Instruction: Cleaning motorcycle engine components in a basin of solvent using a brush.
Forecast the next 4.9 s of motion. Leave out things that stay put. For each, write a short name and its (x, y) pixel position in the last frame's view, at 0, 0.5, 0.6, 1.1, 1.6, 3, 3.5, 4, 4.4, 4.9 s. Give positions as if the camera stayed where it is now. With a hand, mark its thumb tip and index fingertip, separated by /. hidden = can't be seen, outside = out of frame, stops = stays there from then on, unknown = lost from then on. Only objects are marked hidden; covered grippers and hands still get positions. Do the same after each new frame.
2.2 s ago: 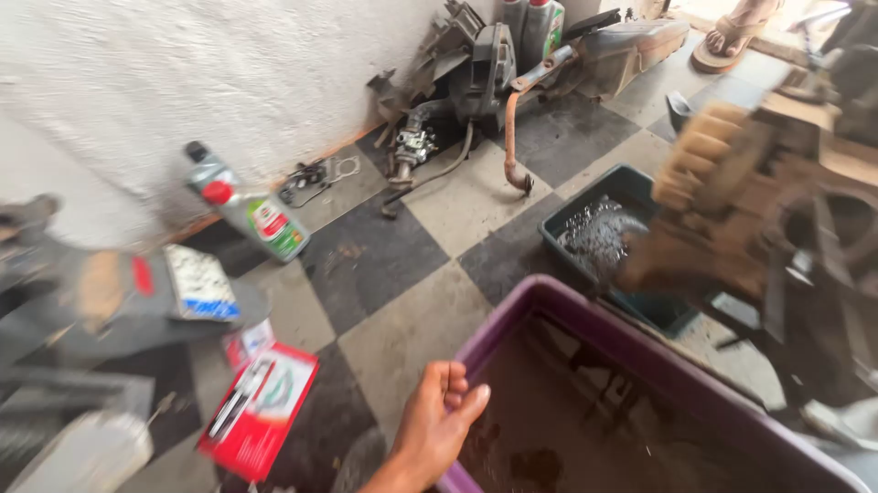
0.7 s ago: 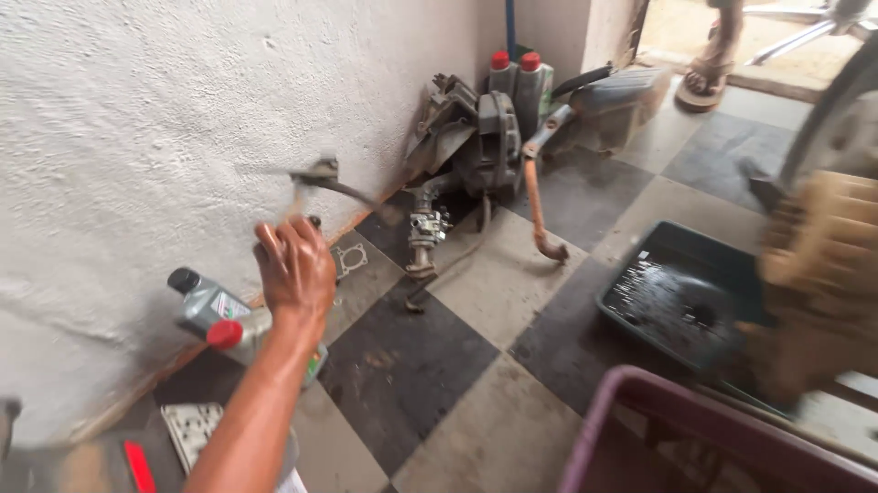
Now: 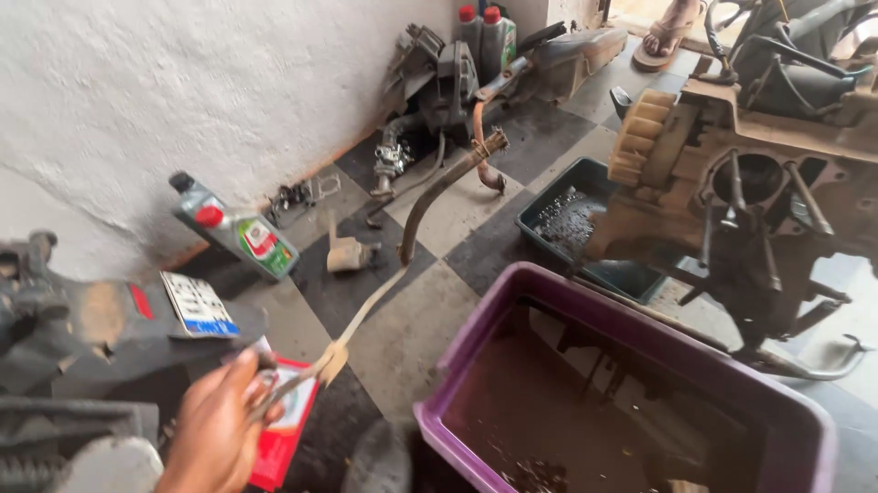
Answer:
bent metal pipe with flange and rubber hose: (384, 288) (591, 330) (600, 338) (532, 357) (540, 381) (545, 402) (531, 460) (489, 462) stops
left hand: (246, 354)/(269, 365) outside outside outside/(606, 489) outside/(607, 488) (636, 459)/(648, 455) (672, 480)/(667, 452) (654, 491)/(652, 479) outside/(637, 487) (653, 491)/(634, 480)

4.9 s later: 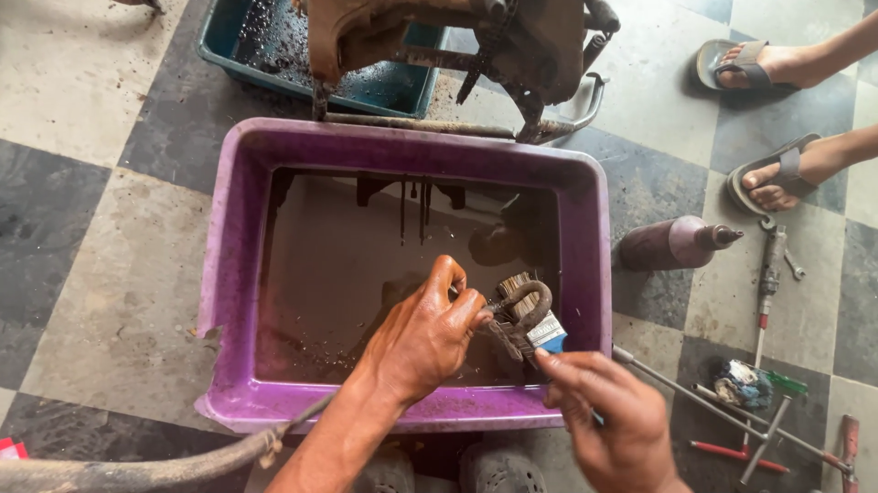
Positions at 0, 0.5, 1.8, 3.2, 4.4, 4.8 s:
bent metal pipe with flange and rubber hose: (313, 409) (310, 416) (271, 470) (260, 466) (214, 450) (243, 418)
thin metal scraper blade with blue end: (524, 345) (551, 326) (539, 321) (514, 330) (515, 321) (574, 318)
left hand: (487, 316)/(468, 316) (485, 315)/(465, 316) (503, 329)/(500, 357) (488, 322)/(481, 356) (472, 348)/(474, 345) (452, 356)/(452, 348)
right hand: (565, 383)/(546, 352) (581, 368)/(557, 338) (553, 356)/(543, 324) (558, 353)/(543, 337) (569, 355)/(541, 329) (602, 350)/(590, 320)

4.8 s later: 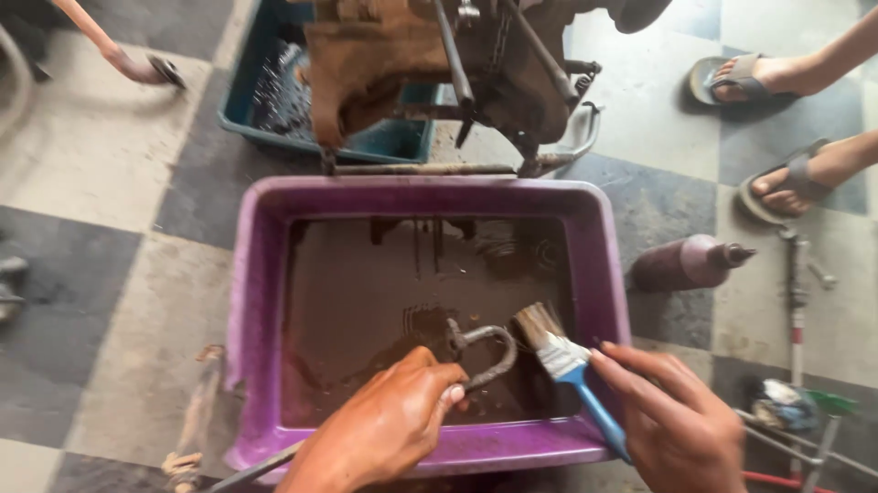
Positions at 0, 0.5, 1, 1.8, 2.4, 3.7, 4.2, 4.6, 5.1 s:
bent metal pipe with flange and rubber hose: (263, 467) (264, 429) (275, 429) (295, 435) (308, 432) (270, 301) (308, 279) (287, 288) (256, 292)
thin metal scraper blade with blue end: (576, 349) (480, 372) (477, 368) (507, 345) hidden (496, 406) (498, 397) (504, 424) (514, 433)
left hand: (460, 395)/(460, 385) (451, 382)/(447, 375) (447, 392)/(450, 357) (475, 380)/(461, 341) (474, 378)/(459, 357) (429, 430)/(418, 436) (422, 445)/(414, 436) (408, 459)/(402, 445) (399, 468)/(400, 448)
right hand: (607, 379)/(591, 351) (508, 419)/(498, 385) (508, 406)/(495, 370) (513, 391)/(514, 349) (501, 396)/(499, 359) (550, 416)/(519, 397) (538, 407)/(516, 390) (545, 419)/(524, 405) (553, 422)/(541, 412)

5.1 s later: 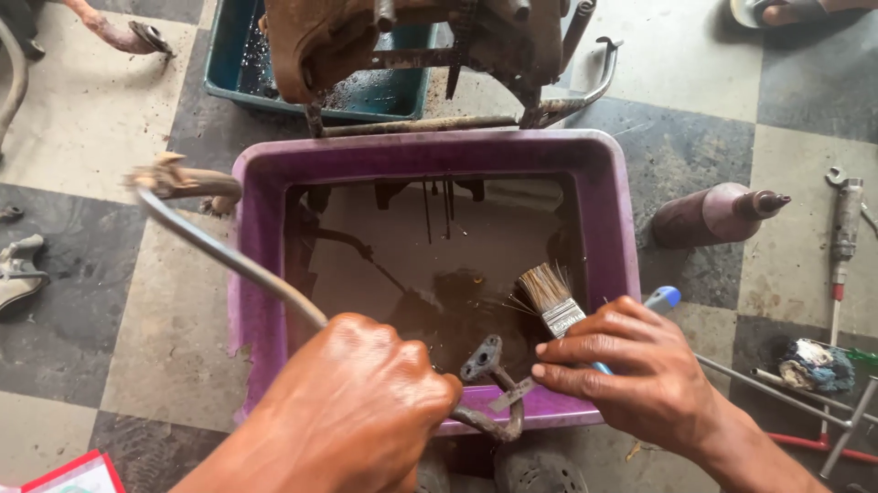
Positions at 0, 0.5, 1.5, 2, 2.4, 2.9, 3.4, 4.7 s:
bent metal pipe with flange and rubber hose: (233, 257) (183, 269) (182, 290) (173, 308) (172, 318) (113, 292) (205, 226) (219, 307)
thin metal scraper blade with blue end: (514, 393) (547, 414) (558, 415) (565, 437) (532, 358) hidden hidden (597, 341)
left hand: (392, 428)/(394, 409) (393, 421)/(379, 412) (406, 439)/(412, 420) (395, 435)/(418, 400) (408, 444)/(428, 419) (406, 422)/(378, 430) (447, 414)/(408, 435) (486, 417)/(404, 372)
right hand: (559, 381)/(542, 372) (575, 397)/(565, 390) (568, 410)/(568, 396) (574, 427)/(579, 414) (571, 365)/(568, 356) (601, 383)/(566, 357) (544, 383)/(514, 349) (536, 370)/(535, 313)

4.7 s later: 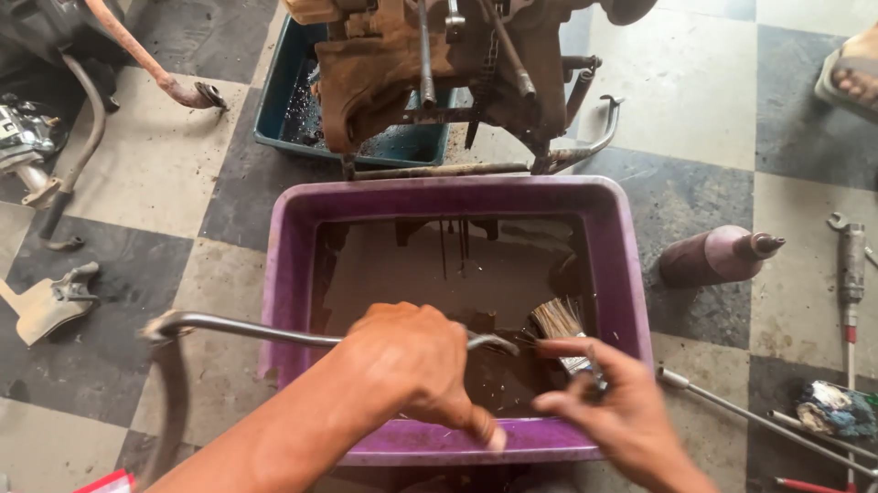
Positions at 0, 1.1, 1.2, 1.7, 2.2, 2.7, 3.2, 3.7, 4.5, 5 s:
bent metal pipe with flange and rubber hose: (254, 330) (303, 378) (309, 390) (317, 403) (315, 400) (320, 397) (314, 389) (308, 387) (311, 381) (304, 379)
thin metal scraper blade with blue end: (597, 373) (545, 318) (545, 325) (513, 327) (525, 319) (522, 317) (516, 324) (511, 329) (496, 339) (487, 336)
left hand: (488, 438)/(413, 395) (461, 334)/(445, 333) (460, 331)/(440, 331) (469, 335)/(447, 331) (471, 335)/(446, 335) (474, 332)/(453, 332) (473, 336)/(456, 340) (456, 344)/(456, 350) (467, 352)/(466, 354) (462, 350)/(460, 351)
right hand: (539, 401)/(537, 346) (547, 347)/(534, 345) (554, 349)/(539, 338) (517, 356)/(516, 337) (529, 347)/(529, 330) (525, 345)/(525, 327) (520, 353)/(517, 335) (517, 357)/(515, 341) (513, 378)/(506, 351) (511, 381)/(503, 352)

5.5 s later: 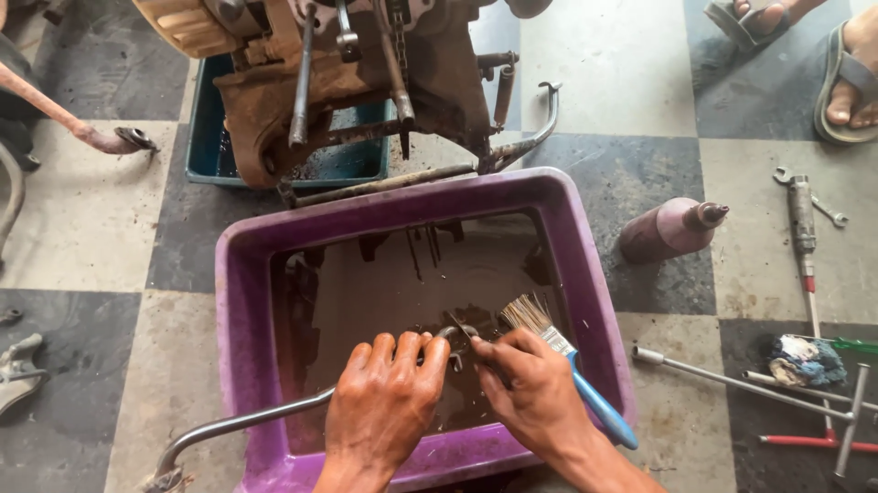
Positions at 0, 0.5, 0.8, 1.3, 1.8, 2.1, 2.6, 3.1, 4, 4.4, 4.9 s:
bent metal pipe with flange and rubber hose: (250, 418) (244, 393) (244, 331) (262, 323) (257, 310) (262, 302) (251, 297) (241, 310) (249, 433) (247, 435) (249, 444)
thin metal scraper blade with blue end: (462, 329) (498, 365) (452, 372) (453, 374) (463, 371) (460, 370) (464, 369) (489, 393) (485, 372) (484, 369) (496, 359)
left hand: (422, 357)/(420, 354) (398, 366)/(395, 367) (411, 370)/(391, 376) (430, 356)/(407, 375) (434, 356)/(408, 380) (432, 353)/(407, 380) (427, 354)/(406, 377) (420, 342)/(393, 376) (420, 318)/(404, 333) (415, 317)/(401, 334) (401, 315)/(398, 340)
right hand: (484, 371)/(477, 344) (536, 363)/(515, 355) (484, 367)/(461, 362) (461, 379)/(464, 368) (469, 401)/(466, 385) (456, 398)/(463, 384) (474, 398)/(473, 386) (498, 394)/(517, 386) (493, 391)/(493, 391) (494, 395)/(496, 392) (508, 385)/(507, 379)

